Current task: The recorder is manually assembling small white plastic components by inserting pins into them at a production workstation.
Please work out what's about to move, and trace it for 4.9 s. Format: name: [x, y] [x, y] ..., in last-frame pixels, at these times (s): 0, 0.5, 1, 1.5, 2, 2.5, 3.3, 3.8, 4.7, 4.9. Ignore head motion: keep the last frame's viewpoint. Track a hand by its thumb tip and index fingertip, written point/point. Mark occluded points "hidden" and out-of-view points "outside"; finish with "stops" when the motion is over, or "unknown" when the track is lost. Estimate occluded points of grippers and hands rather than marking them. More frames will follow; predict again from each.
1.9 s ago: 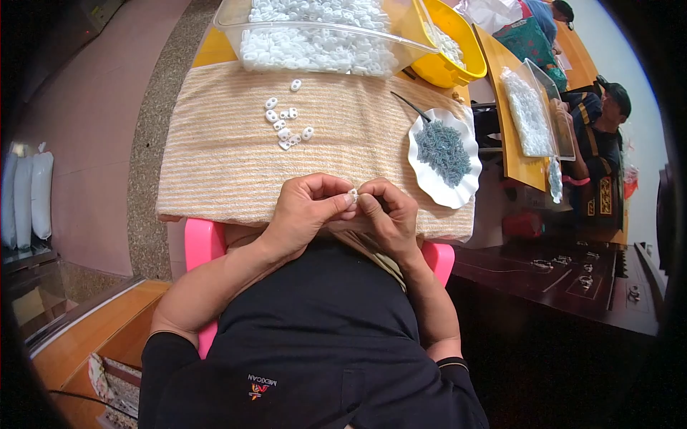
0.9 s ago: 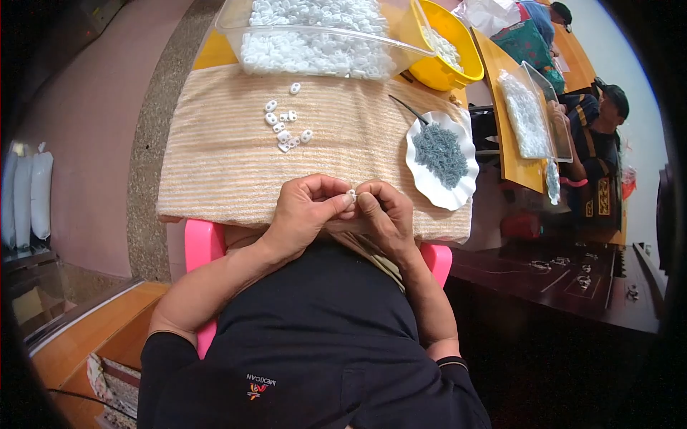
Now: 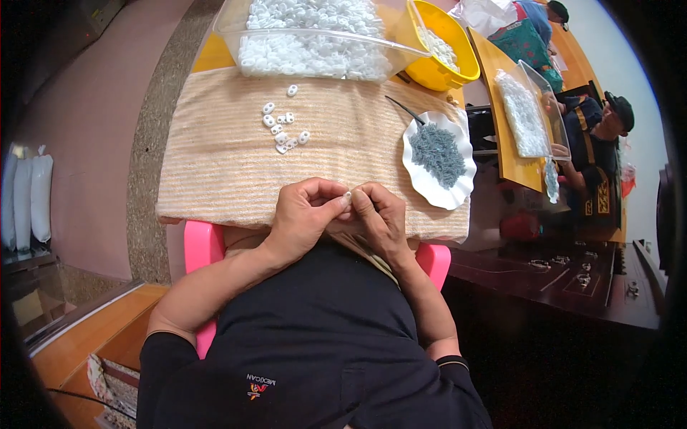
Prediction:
white two-hole plastic piece: [348, 197] [348, 193] [349, 195] [348, 196] [347, 191] [348, 194] [337, 181] [342, 186] [331, 176] [331, 175]
small gray pin: hidden hidden hidden hidden [354, 189] [355, 193] [346, 179] [352, 184] [339, 172] [339, 172]
white two-hole plastic piece: [304, 137] [304, 137] [304, 137] [304, 137] [304, 137] [304, 137] [304, 137] [318, 141] [348, 154] [345, 158]
left hand: [346, 199]/[347, 194] [345, 196]/[346, 189] [346, 197]/[348, 190] [346, 198]/[348, 191] [345, 194]/[347, 188] [346, 197]/[350, 191] [332, 185]/[334, 175] [336, 190]/[339, 180] [326, 178]/[327, 170] unknown
right hand: [354, 193]/[350, 201] [359, 193]/[350, 193] [360, 193]/[352, 197] [358, 193]/[351, 198] [368, 189]/[356, 188] [359, 195]/[352, 195] [339, 157]/[337, 145] [322, 149]/[326, 136] [350, 164]/[347, 144] [350, 166]/[345, 150]

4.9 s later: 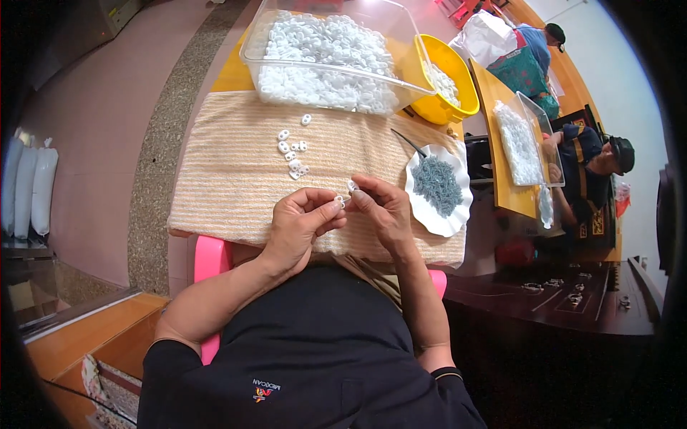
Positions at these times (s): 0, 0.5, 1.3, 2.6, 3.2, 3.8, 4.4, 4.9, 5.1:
white two-hole plastic piece: [340, 202] [339, 201] [339, 203] [342, 207] [344, 207] [349, 209] stops
white two-hole plastic piece: [352, 187] [355, 189] [360, 194] [357, 201] [352, 205] [356, 208] [354, 214] stops
right hand: [356, 193]/[353, 178] [372, 192]/[363, 182] [361, 204]/[359, 186] [360, 210]/[353, 190] [353, 215]/[348, 197] [356, 218]/[350, 199] [356, 223]/[347, 206] stops

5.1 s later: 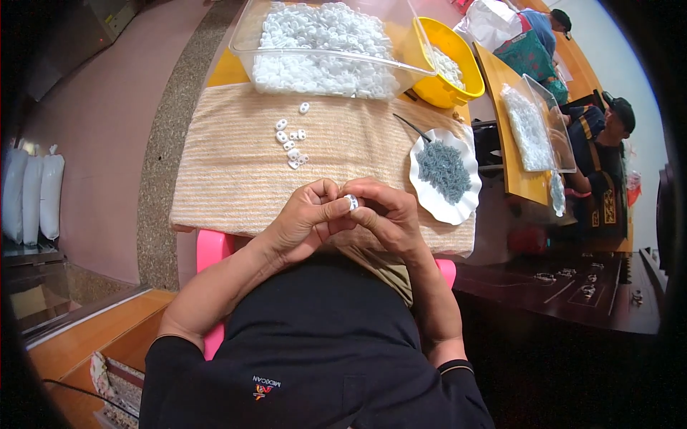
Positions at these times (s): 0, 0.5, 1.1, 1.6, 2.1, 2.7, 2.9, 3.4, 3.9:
white two-hole plastic piece: [302, 134] [302, 134] [302, 134] [302, 134] [302, 134] [321, 158] [329, 168] [346, 191] [337, 192]
left hand: [347, 202]/[334, 202] [345, 207]/[332, 204] [348, 208]/[338, 204] [345, 200]/[348, 202] [356, 211]/[357, 210] [354, 205]/[355, 203] [331, 184]/[332, 182] [341, 196]/[343, 193] [334, 195]/[336, 185]
right hand: [353, 214]/[347, 192] [351, 221]/[346, 195] [353, 216]/[349, 199] [418, 156]/[420, 147] [445, 90]/[445, 85] [316, 137]/[313, 131] [332, 149]/[333, 150] [351, 188]/[348, 194] [344, 206]/[342, 187]

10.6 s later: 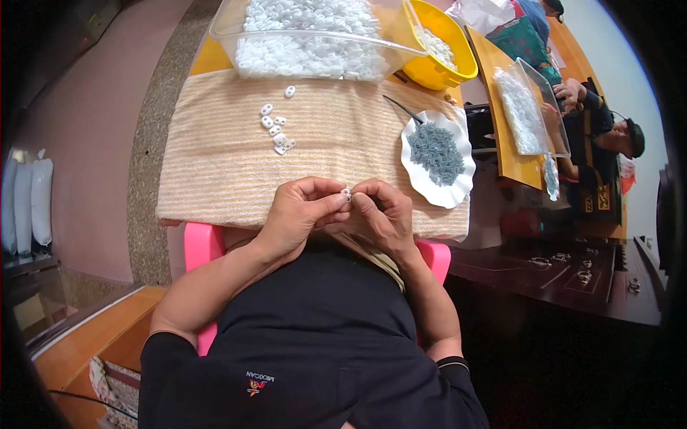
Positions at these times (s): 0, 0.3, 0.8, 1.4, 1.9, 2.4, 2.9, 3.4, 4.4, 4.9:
white two-hole plastic piece: [346, 194] [347, 195] [345, 197] [347, 195] [347, 195] [335, 180] [333, 174] stops
small gray pin: hidden hidden hidden [354, 194] [354, 195] [344, 178] [341, 172] stops
white two-hole plastic piece: [290, 91] [290, 91] [290, 91] [290, 91] [290, 91] [290, 91] [291, 95] [338, 134] [344, 162] hidden
left hand: [339, 196]/[342, 189] [340, 197]/[343, 191] [340, 198]/[344, 192] [341, 195]/[344, 189] [342, 195]/[345, 189] [328, 183]/[331, 175] [325, 177]/[328, 169] stops
right hand: [355, 196]/[353, 197] [356, 195]/[353, 194] [354, 196]/[352, 195] [357, 197]/[352, 192] [357, 197]/[353, 194] [334, 147]/[333, 139] [296, 97]/[297, 90] [344, 132]/[338, 125] [351, 168]/[346, 154] [358, 167]/[354, 158]

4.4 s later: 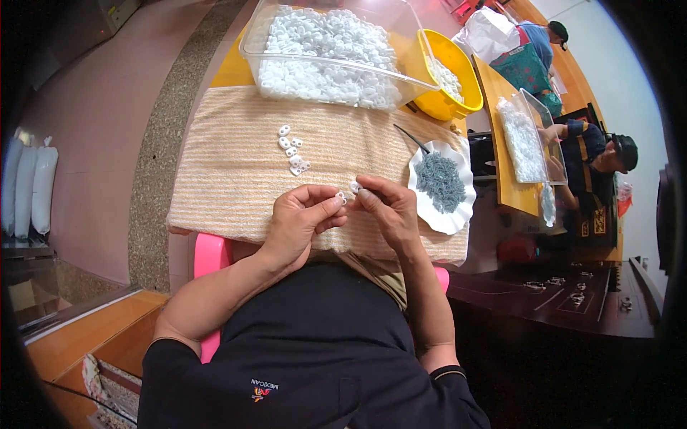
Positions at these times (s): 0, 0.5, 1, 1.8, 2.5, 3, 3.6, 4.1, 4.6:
white two-hole plastic piece: [340, 198] [341, 198] [343, 200] [346, 203] [346, 204] [349, 204] [353, 208] [353, 212] [351, 216]
white two-hole plastic piece: [355, 187] hidden hidden [364, 197] [360, 200] [357, 203] [359, 207] [359, 212] [355, 216]
right hand: [361, 193]/[358, 179] [368, 192]/[365, 183] [367, 196]/[365, 191] [365, 208]/[361, 189] [362, 210]/[358, 190] [358, 211]/[353, 195] [361, 215]/[354, 199] [360, 222]/[355, 200] [352, 228]/[349, 207]

